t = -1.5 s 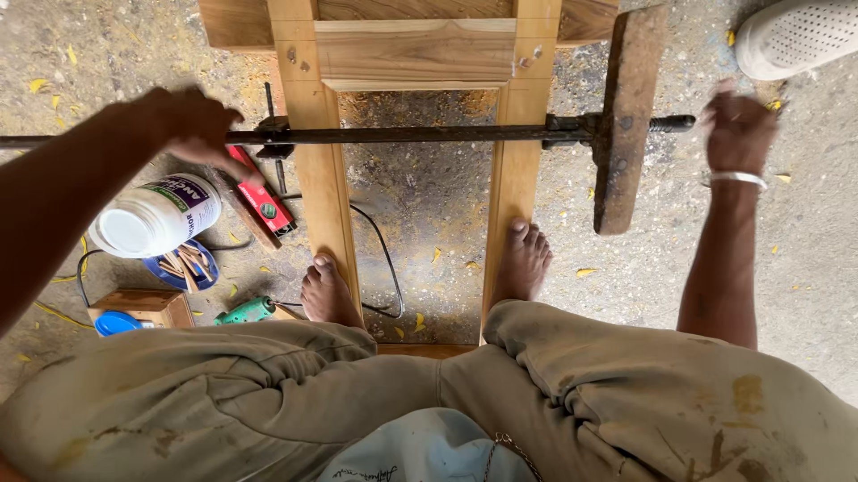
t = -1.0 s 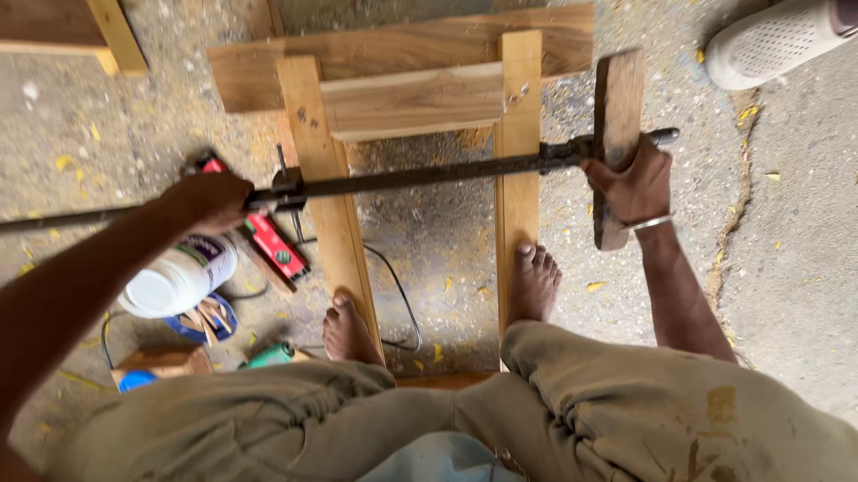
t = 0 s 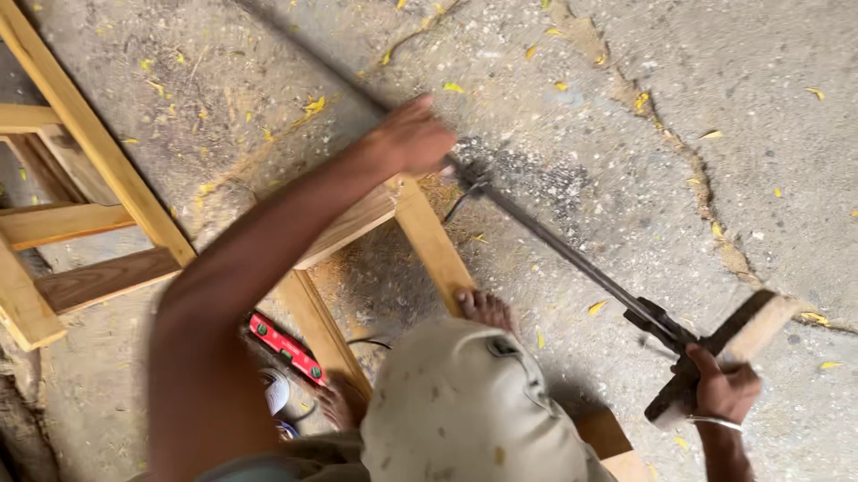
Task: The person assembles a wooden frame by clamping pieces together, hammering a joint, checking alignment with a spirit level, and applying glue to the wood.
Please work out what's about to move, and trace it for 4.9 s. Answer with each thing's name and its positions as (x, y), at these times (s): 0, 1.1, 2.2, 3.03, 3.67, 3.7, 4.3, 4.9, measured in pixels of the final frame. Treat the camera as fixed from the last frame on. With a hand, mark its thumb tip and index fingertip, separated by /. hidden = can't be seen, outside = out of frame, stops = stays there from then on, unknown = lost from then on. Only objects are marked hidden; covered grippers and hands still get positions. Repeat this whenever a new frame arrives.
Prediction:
long metal bar clamp with wooden block: (476, 179) (546, 186) hidden hidden hidden hidden hidden hidden
light wooden frame with dowel pegs: (389, 315) (389, 315) (389, 315) (389, 315) (456, 434) (457, 434) (476, 404) outside
left hand: (438, 159)/(432, 154) (456, 134)/(463, 114) (337, 308)/(336, 308) outside (559, 469)/(587, 448) (556, 460)/(586, 438) (516, 430)/(528, 398) outside
right hand: (693, 349)/(698, 364) (653, 295)/(683, 292) (513, 99)/(522, 80) (446, 282)/(457, 261) (383, 370)/(361, 363) (384, 372)/(359, 368) unknown

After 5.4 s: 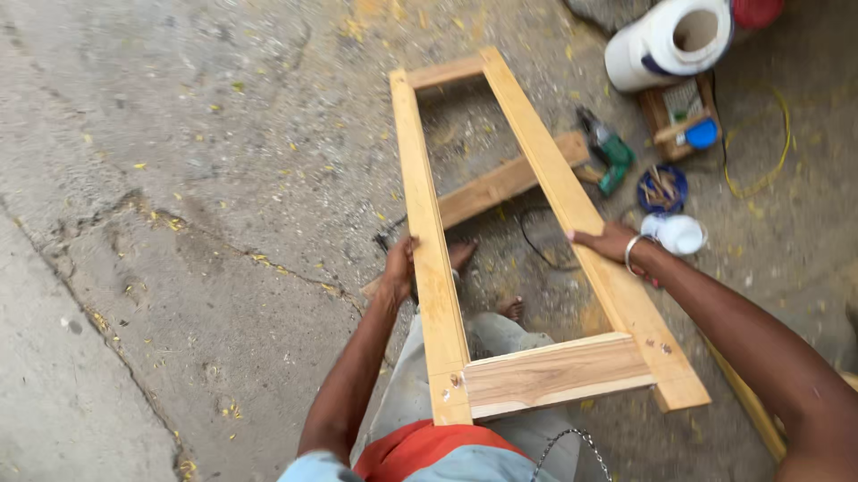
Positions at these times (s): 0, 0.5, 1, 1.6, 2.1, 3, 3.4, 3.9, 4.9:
light wooden frame with dowel pegs: (503, 221) (467, 203) (488, 223) (486, 178) (514, 216) (515, 227) (513, 230) (513, 227) (468, 142)
left hand: (423, 236)/(430, 245) (294, 329)/(359, 280) (286, 389)/(295, 299) (259, 329)/(259, 242) (271, 308)/(284, 233) (290, 281)/(322, 257) (296, 276)/(322, 257) (298, 270)/(320, 257) (227, 225)/(255, 187)
right hand: (571, 239)/(594, 248) (770, 243)/(647, 237) (684, 353)/(678, 271) (740, 279)/(713, 215) (761, 283)/(715, 216) (753, 281)/(717, 226) (753, 276)/(714, 227) (743, 263)/(716, 221) (713, 180)/(700, 146)

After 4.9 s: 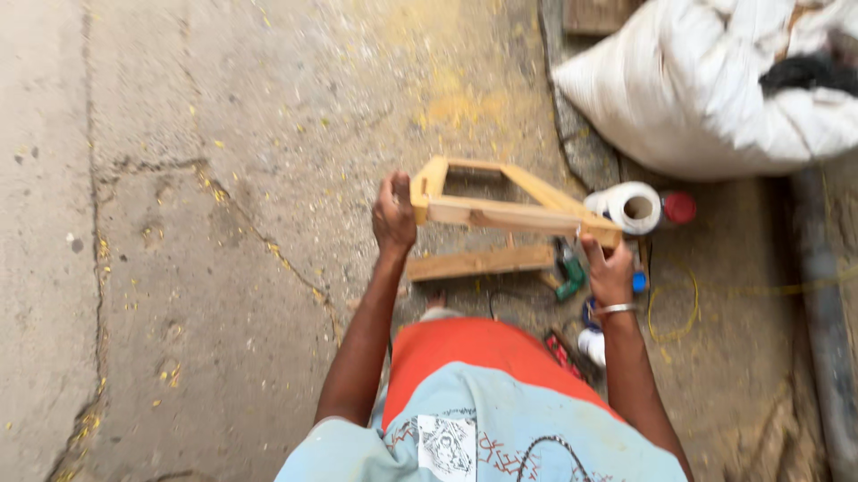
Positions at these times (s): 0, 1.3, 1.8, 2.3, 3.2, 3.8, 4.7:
light wooden frame with dowel pegs: (493, 194) (493, 15) outside outside outside stops
left hand: (402, 176)/(397, 173) (408, 38)/(395, 38) outside outside outside stops
right hand: (586, 237)/(590, 231) outside outside (456, 27)/(504, 33) (398, 11)/(407, 35) (399, 20)/(407, 38) (398, 3)/(417, 33)

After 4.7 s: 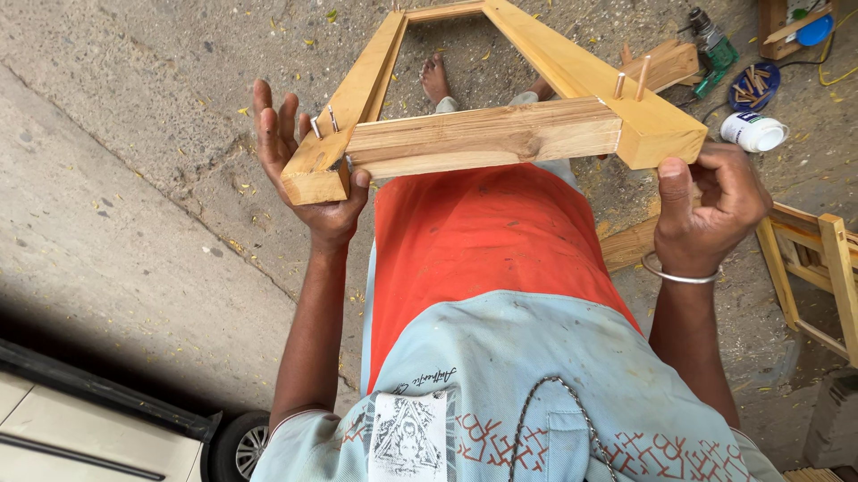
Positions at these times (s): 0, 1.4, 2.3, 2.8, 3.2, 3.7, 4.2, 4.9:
left hand: (371, 170)/(268, 114) outside unknown

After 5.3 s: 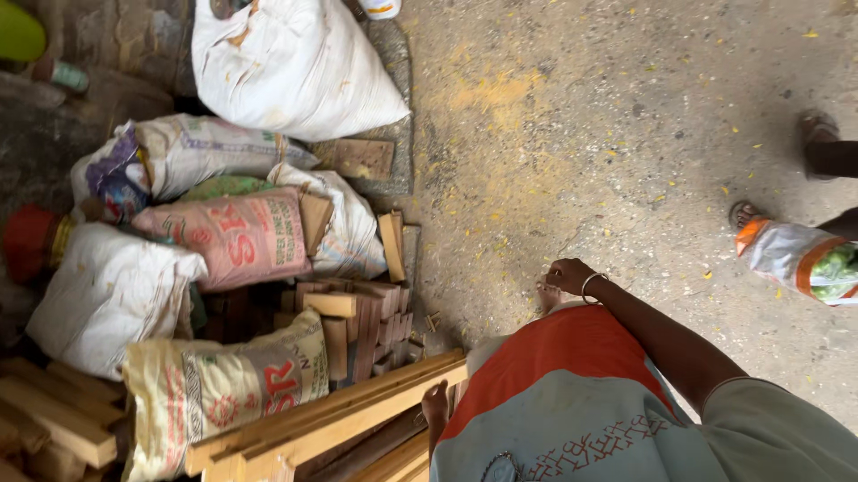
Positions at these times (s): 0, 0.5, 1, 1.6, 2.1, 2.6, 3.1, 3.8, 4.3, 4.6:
left hand: (457, 375)/(434, 361) (441, 221)/(447, 234) (498, 53)/(489, 61) outside outside outside outside outside outside outside
right hand: (537, 275)/(547, 277) (635, 188)/(645, 207) (649, 57)/(652, 80) outside outside outside outside outside outside outside

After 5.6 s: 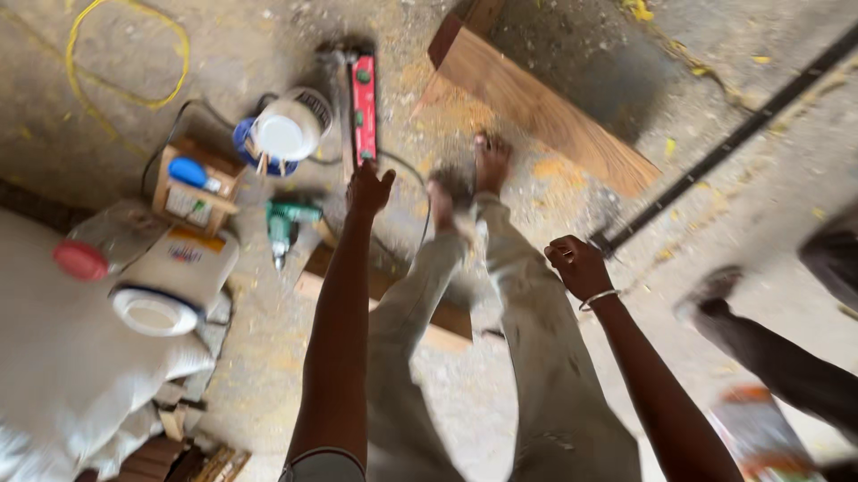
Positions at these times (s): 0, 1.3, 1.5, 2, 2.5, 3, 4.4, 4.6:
red spirit level: (365, 114) (513, 123) (538, 120) (611, 122) (603, 135) (548, 122) stops
left hand: (391, 172)/(371, 162) (514, 133)/(528, 127) (517, 120)/(542, 110) (521, 107)/(528, 64) (528, 199)/(545, 187) (480, 151)/(477, 148) (496, 102)/(503, 85) (501, 105)/(508, 82)
right hand: (548, 250)/(554, 248) (557, 171)/(576, 147) (581, 155)/(587, 159) (617, 164)/(626, 168) (613, 165)/(618, 168) (578, 155)/(593, 156) (587, 161)/(603, 157) (584, 162)/(606, 153)

